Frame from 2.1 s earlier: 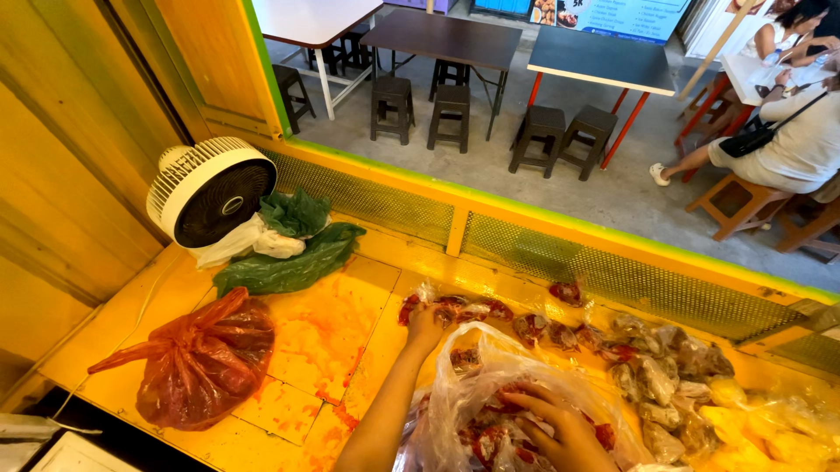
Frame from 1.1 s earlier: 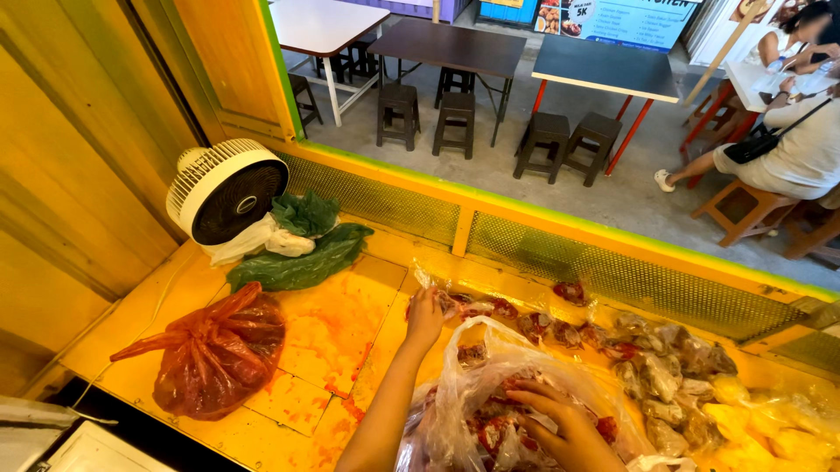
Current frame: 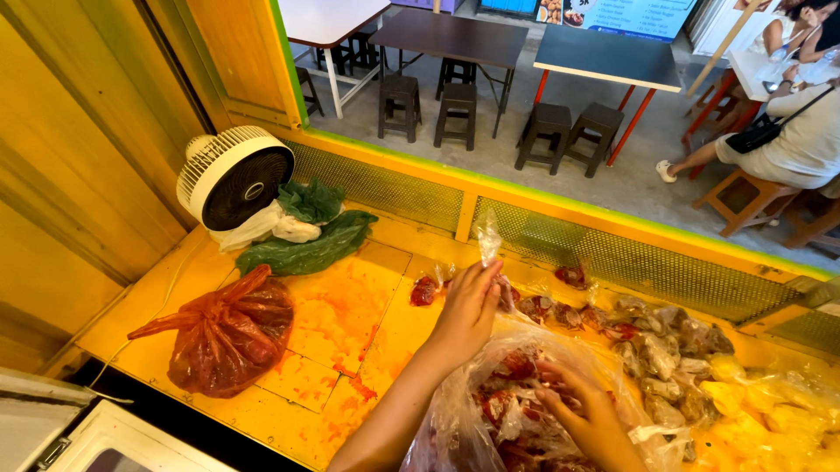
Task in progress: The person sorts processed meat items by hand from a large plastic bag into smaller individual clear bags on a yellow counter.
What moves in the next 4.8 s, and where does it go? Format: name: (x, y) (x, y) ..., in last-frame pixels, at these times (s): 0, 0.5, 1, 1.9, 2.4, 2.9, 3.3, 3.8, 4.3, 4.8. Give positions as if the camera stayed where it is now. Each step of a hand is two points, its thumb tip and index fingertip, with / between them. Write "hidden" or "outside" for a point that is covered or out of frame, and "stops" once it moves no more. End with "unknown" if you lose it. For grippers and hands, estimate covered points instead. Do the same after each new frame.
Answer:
small clear packet of red meat: (497, 290) (556, 352) (566, 382) (550, 383) (544, 378) stops
left hand: (497, 287)/(499, 262) (556, 369)/(560, 350) (563, 390)/(573, 383) (554, 409)/(562, 379) (540, 382)/(550, 359) (478, 300)/(482, 289) (459, 287)/(456, 279) (443, 292)/(431, 270) (442, 298)/(436, 277) (441, 310)/(438, 290)
right hand: (542, 395)/(539, 367) (554, 410)/(566, 365) (565, 410)/(567, 380) (556, 394)/(552, 368) (550, 386)/(554, 359) stops

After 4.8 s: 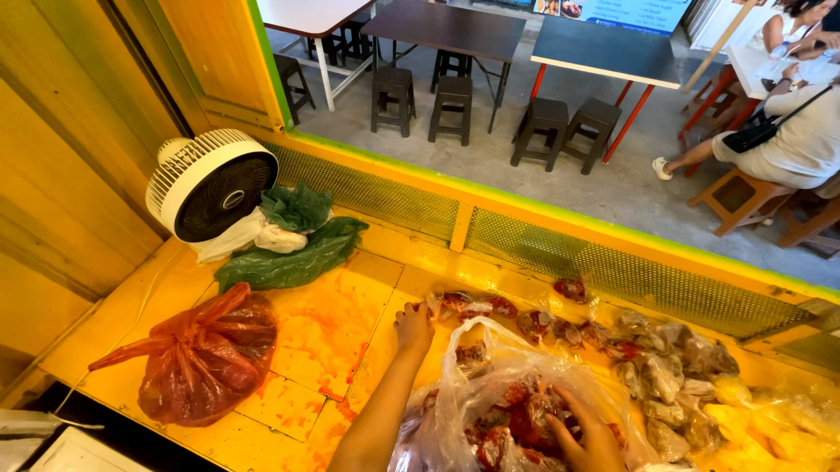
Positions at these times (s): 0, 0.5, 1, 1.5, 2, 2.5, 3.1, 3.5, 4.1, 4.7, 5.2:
small clear packet of red meat: (420, 309) (424, 321) (433, 315) (446, 332) (498, 396) (529, 435) (536, 450) (533, 447) (534, 446) (526, 436) (529, 428)
left hand: (431, 328)/(428, 306) (432, 328)/(423, 307) (442, 323)/(431, 301) (457, 340)/(451, 312) (507, 413)/(509, 372) (533, 456)/(533, 416) outside/(526, 430) (533, 468)/(513, 411) (528, 461)/(517, 426) (515, 445)/(514, 412) (518, 423)/(516, 389)
right hand: (547, 418)/(557, 386) (548, 429)/(557, 393) (548, 438)/(557, 400) (546, 461)/(555, 420) outside/(554, 435) outside/(560, 434) outside/(560, 433) outside/(561, 432) outside/(551, 433) (532, 463)/(535, 428) (541, 456)/(544, 421)

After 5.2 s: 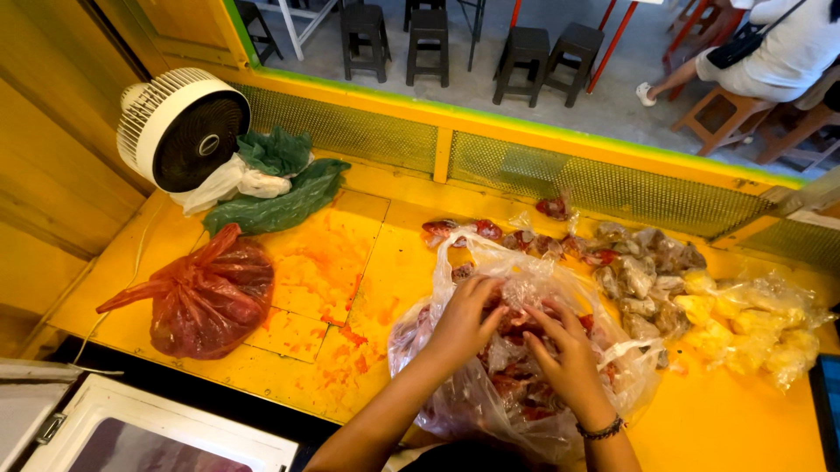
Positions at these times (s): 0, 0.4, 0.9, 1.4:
left hand: (505, 310)/(501, 281) (457, 233)/(450, 215) (450, 221)/(442, 212) (468, 239)/(462, 219)
right hand: (527, 338)/(528, 308) (532, 320)/(533, 293) (524, 313)/(527, 291) (531, 304)/(520, 288)

